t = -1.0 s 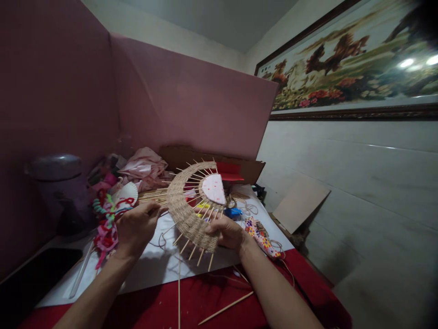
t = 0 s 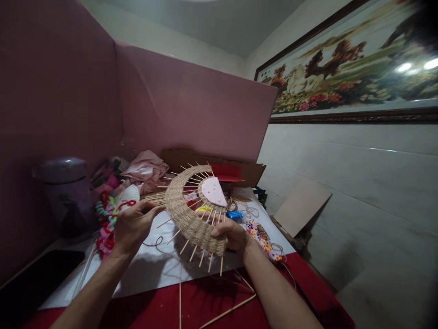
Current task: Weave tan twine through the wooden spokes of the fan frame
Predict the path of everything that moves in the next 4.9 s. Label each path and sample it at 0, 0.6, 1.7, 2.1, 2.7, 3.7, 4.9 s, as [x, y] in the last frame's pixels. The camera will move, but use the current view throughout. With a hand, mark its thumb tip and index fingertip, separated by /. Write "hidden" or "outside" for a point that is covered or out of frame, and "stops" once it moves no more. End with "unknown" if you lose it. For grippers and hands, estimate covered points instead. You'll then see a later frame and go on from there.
woven fan frame with wooden spokes: [193, 203] [195, 202] [191, 205] [190, 206] [189, 206] [198, 197] [213, 190]
tan twine strand: [159, 209] [163, 212] [157, 210] [158, 211] [153, 210] [158, 194] [203, 240]
left hand: [162, 205]/[157, 210] [164, 208]/[159, 211] [157, 206]/[151, 211] [160, 206]/[154, 210] [157, 206]/[152, 207] [160, 190]/[157, 194] [201, 248]/[207, 251]
right hand: [216, 236]/[200, 215] [218, 232]/[203, 212] [215, 239]/[198, 218] [214, 240]/[196, 220] [218, 241]/[197, 223] [228, 232]/[205, 214] [213, 218]/[204, 203]

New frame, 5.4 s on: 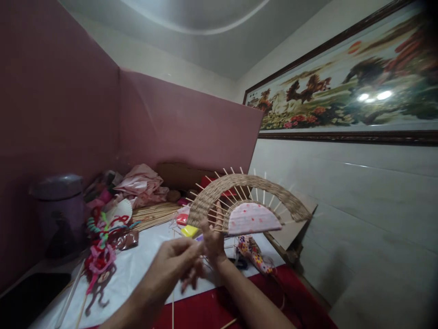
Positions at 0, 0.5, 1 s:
woven fan frame with wooden spokes: [250, 196] [264, 233] [166, 248]
tan twine strand: [203, 240] [207, 226] [211, 213]
left hand: [204, 242]/[205, 258] [221, 223]/[216, 216] [143, 222]/[145, 222]
right hand: [200, 217]/[202, 205] [215, 245]/[208, 235] [205, 216]/[204, 215]

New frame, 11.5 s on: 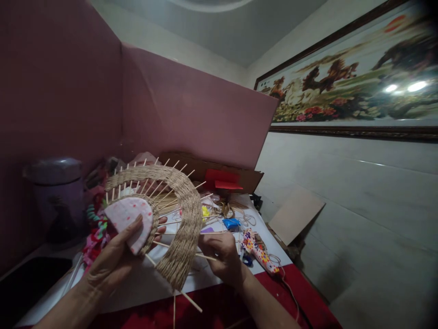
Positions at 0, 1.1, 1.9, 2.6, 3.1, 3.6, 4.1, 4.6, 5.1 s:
woven fan frame with wooden spokes: [156, 217] [149, 201] [150, 202] [149, 203] [155, 208] [155, 207] [156, 208] [160, 211] [161, 212]
tan twine strand: [200, 239] [196, 248] [192, 275] [183, 289] [191, 275] [195, 275] [200, 263] [207, 257] [205, 254]
right hand: [200, 246]/[196, 253] [198, 250]/[194, 253] [197, 290]/[191, 294] [188, 310]/[179, 303] [194, 282]/[185, 288] [201, 281]/[198, 281] [207, 265]/[203, 270] [214, 257]/[210, 263] [207, 255]/[204, 261]

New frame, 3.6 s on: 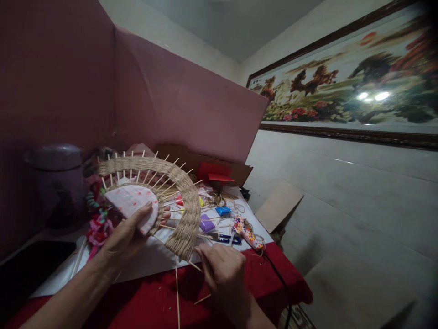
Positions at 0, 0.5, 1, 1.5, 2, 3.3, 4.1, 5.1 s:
woven fan frame with wooden spokes: [157, 194] [158, 194] [162, 197] [163, 198] [165, 203] [168, 207] [167, 209] [167, 212]
tan twine strand: [196, 248] [200, 238] [205, 234] [204, 233] [212, 228] [214, 227] [216, 229] [211, 233]
right hand: [202, 252]/[199, 252] [206, 239]/[202, 244] [212, 233]/[208, 239] [205, 233]/[202, 239] [214, 228]/[212, 232] [219, 229]/[218, 229] [222, 233]/[220, 233] [220, 236]/[217, 236]

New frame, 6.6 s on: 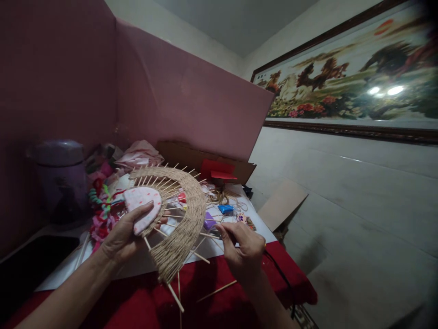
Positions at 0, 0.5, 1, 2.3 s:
woven fan frame with wooden spokes: [167, 205] [169, 204] [171, 208] [175, 215]
tan twine strand: [216, 225] [215, 224] [214, 226] [219, 215]
left hand: [155, 208]/[157, 202] [157, 210]/[161, 205] [159, 212]/[163, 208] [164, 216]/[166, 211]
right hand: [221, 229]/[219, 229] [218, 227]/[215, 227] [217, 225]/[216, 231] [224, 215]/[221, 217]

